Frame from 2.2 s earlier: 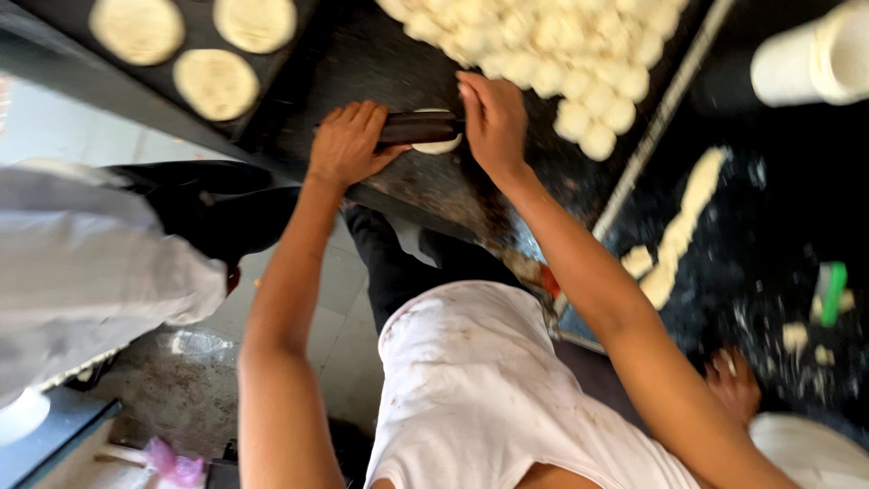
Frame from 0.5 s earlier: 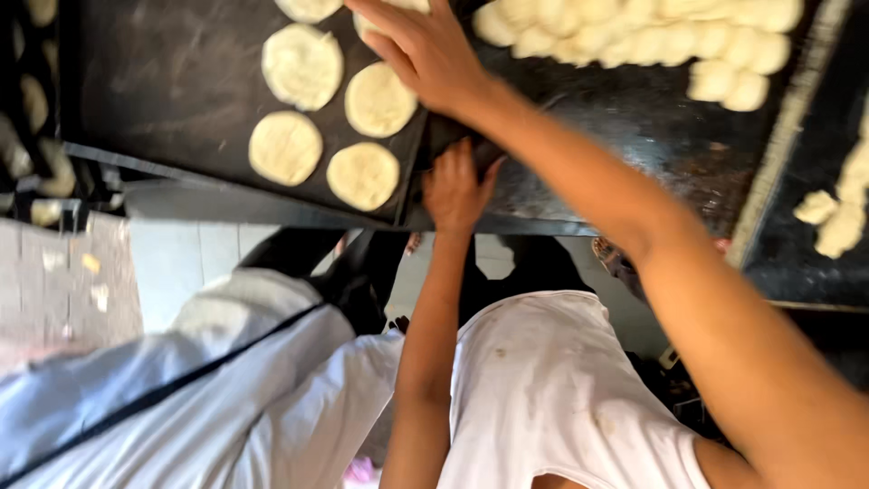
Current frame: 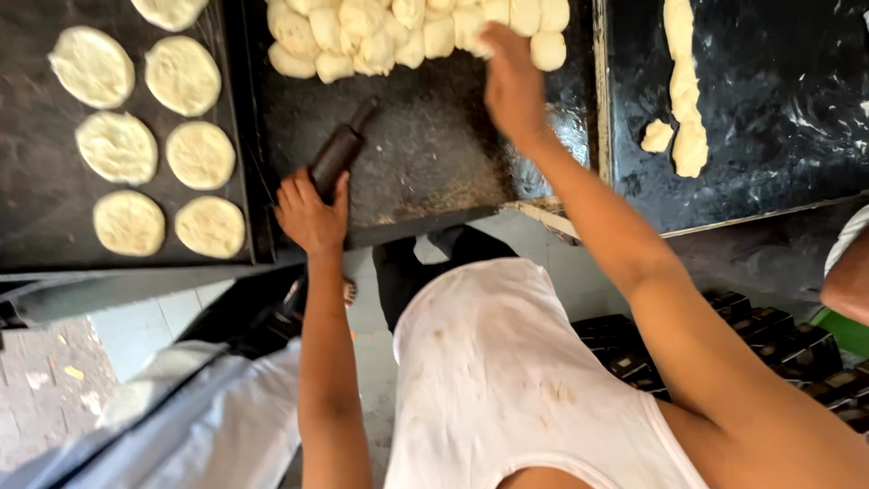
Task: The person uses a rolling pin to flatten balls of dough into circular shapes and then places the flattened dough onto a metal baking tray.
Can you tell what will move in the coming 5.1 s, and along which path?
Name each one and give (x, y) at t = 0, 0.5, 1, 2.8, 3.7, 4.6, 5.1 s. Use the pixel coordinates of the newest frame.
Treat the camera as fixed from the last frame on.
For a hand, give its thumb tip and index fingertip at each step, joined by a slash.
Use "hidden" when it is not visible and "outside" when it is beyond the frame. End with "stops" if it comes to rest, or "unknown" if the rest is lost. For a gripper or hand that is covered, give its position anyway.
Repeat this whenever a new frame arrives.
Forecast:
dark wooden rolling pin: (334, 158) (342, 149) (345, 143) (361, 173) (371, 144) (349, 186) (357, 186)
round piece of dough: (489, 41) (401, 116) (396, 150) hidden hidden hidden hidden
round piece of dough: hidden hidden hidden hidden (425, 160) (180, 214) (74, 217)
left hand: (343, 173)/(302, 166) (349, 174)/(310, 165) (358, 163)/(319, 153) (370, 186)/(337, 163) (380, 162)/(343, 157) (356, 209)/(331, 198) (362, 200)/(330, 185)
right hand: (489, 71)/(476, 52) (418, 135)/(393, 121) (392, 151)/(389, 126) outside (415, 200)/(411, 160) (160, 224)/(180, 228) (311, 144)/(315, 130)

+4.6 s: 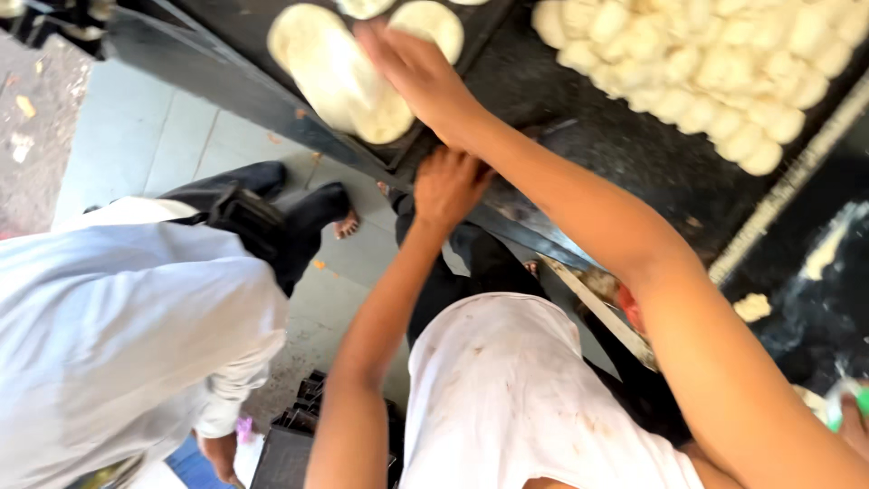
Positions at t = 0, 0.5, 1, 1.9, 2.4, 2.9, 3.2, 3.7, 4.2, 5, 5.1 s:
dark wooden rolling pin: (497, 152) (503, 158) (516, 141) (517, 130) (576, 162) (511, 122) (494, 125) (523, 134) (519, 128) stops
round piece of dough: (333, 65) outside stops
round piece of dough: hidden hidden hidden (591, 152) (578, 185) (556, 159) (376, 14) outside stops
round piece of dough: hidden hidden hidden hidden hidden hidden hidden hidden (559, 113) (534, 135) (532, 159)
left hand: (486, 175)/(474, 151) (496, 172)/(483, 140) (509, 159)/(486, 133) (511, 158)/(491, 130) (580, 166)/(553, 123) (497, 153)/(472, 125) (496, 145)/(480, 115) (482, 159)/(476, 129) (508, 151)/(488, 124) stops
right hand: (369, 64)/(372, 80) (526, 97)/(540, 89) unknown

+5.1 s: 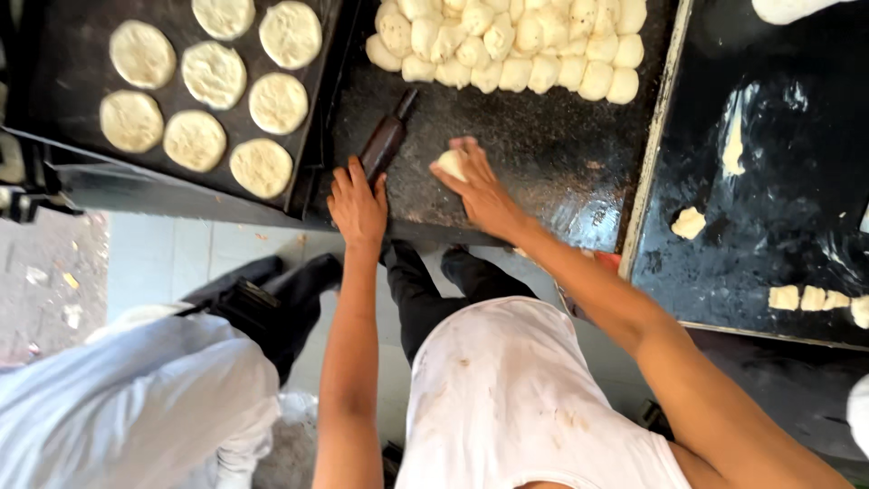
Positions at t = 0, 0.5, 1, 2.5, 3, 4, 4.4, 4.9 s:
dark wooden rolling pin: (382, 147) (387, 132) (431, 161) (390, 159) (406, 160) (401, 157) (404, 163) (456, 186)
round piece of dough: (451, 164) (445, 144) (169, 5) stops
left hand: (381, 176)/(352, 159) (383, 160)/(354, 138) (430, 172)/(400, 142) (384, 180)/(366, 161) (403, 181)/(376, 167) (403, 182)/(373, 175) (406, 184)/(375, 174) (451, 195)/(421, 169)
right hand: (465, 192)/(443, 165) (445, 177)/(443, 128) (468, 124)/(464, 112) (278, 107)/(269, 99) (508, 68)/(512, 14) (482, 184)/(472, 149) (463, 203)/(460, 158) (483, 145)/(480, 133)

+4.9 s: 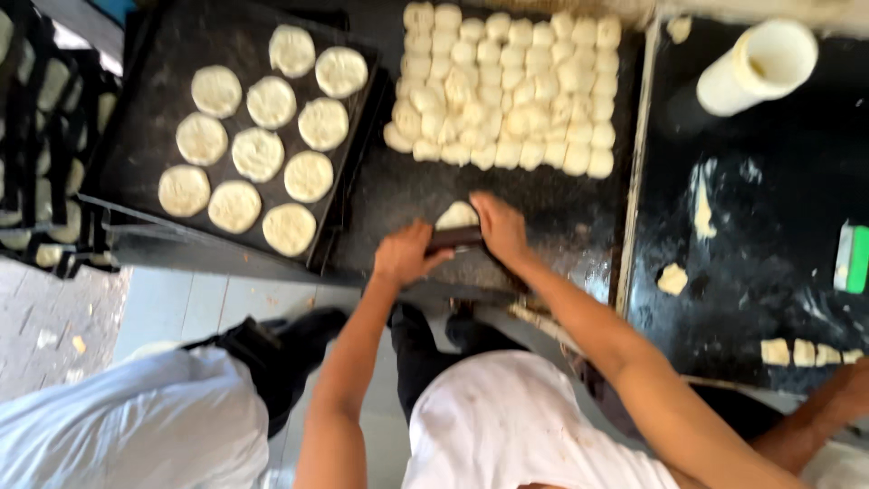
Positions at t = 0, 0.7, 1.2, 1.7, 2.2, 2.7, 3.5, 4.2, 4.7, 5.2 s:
dark wooden rolling pin: (452, 239) (381, 221) (396, 216) (395, 233) (402, 227) (400, 221) (444, 225) (394, 223) (396, 244) (400, 243)
round piece of dough: (458, 220) (447, 235) (241, 59) (234, 67) stops
round piece of dough: hidden hidden hidden hidden (482, 191) (454, 225) (455, 245) (434, 236) (125, 177) (130, 199)
left hand: (448, 248)/(422, 227) (388, 243)/(363, 235) (392, 240)/(372, 218) (394, 252)/(377, 234) (401, 247)/(377, 231) (403, 246)/(377, 230) (447, 232)/(415, 220) (392, 248)/(371, 237) (394, 254)/(381, 236) (397, 260)/(381, 252)
right hand: (474, 201)/(471, 192) (443, 229)/(445, 212) (233, 38)/(259, 64) (366, 184)/(365, 179) (494, 199)/(489, 187) (471, 234)/(450, 213) (471, 191)/(469, 187) (396, 233)/(398, 232) (90, 175)/(111, 176) (356, 207)/(354, 191)

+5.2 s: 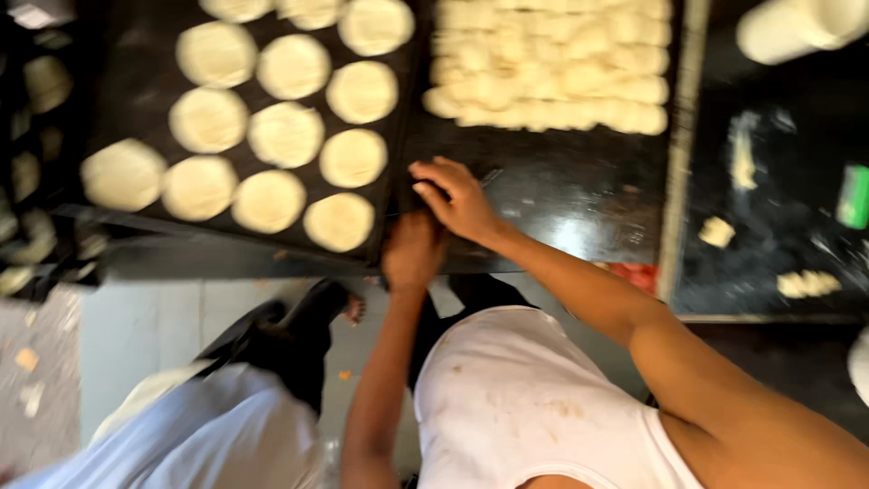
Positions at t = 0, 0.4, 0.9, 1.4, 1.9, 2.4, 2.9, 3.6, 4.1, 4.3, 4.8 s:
dark wooden rolling pin: (445, 215) (435, 212) (424, 201) (434, 206) (472, 185) (422, 200) (432, 200) (437, 209) (431, 186) (431, 192) (460, 182)
round piece of dough: hidden (517, 121) (505, 175) (513, 213) (505, 209) (483, 207) (245, 148) (117, 105) stops
round piece of dough: hidden hidden hidden hidden hidden hidden hidden hidden (522, 168) (514, 153) (524, 189)
left hand: (444, 233)/(424, 226) (449, 226)/(421, 217) (447, 221)/(418, 219) (453, 224)/(423, 216) (490, 191)/(451, 181) (435, 223)/(406, 217) (432, 222)/(407, 211) (438, 230)/(409, 218) (451, 205)/(423, 197) (455, 208)/(426, 199) (483, 198)/(452, 185)
right hand: (417, 179)/(414, 162) (526, 130)/(524, 117) (517, 190)/(508, 171) (502, 256)/(504, 215) (508, 146)/(505, 141) (485, 204)/(485, 184) (242, 128)/(228, 136) (501, 140)/(513, 108) (527, 176)/(524, 153) (522, 169)/(508, 155) (511, 198)/(516, 180)

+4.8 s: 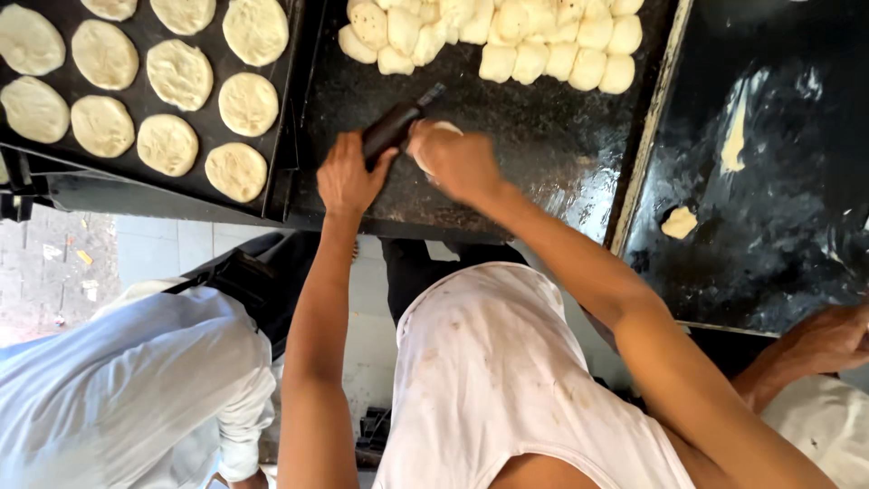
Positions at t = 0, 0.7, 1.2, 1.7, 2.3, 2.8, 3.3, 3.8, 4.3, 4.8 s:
dark wooden rolling pin: (388, 129) (371, 130) outside (242, 113) (369, 95) (373, 113) (408, 144) (420, 174) (388, 151) (354, 125)
round piece of dough: (437, 144) (412, 141) (100, 48) hidden hidden hidden hidden hidden hidden outside
round piece of dough: hidden hidden hidden hidden (467, 61) (418, 131) (419, 137) (419, 137) (303, 118) hidden
left hand: (394, 152)/(361, 137) (374, 160)/(340, 133) outside/(56, 401) (299, 383)/(266, 371) (367, 140)/(333, 111) (368, 150)/(338, 131) (407, 168)/(374, 148) (409, 185)/(381, 150) (348, 161)/(315, 144) (343, 158)/(314, 132)
right hand: (420, 155)/(430, 133) (419, 120)/(431, 100) (117, 22)/(136, 35) (121, 65)/(121, 60) (482, 85)/(467, 64) (432, 146)/(405, 121) (430, 114)/(425, 103) (444, 120)/(443, 100) (285, 106)/(282, 101) outside

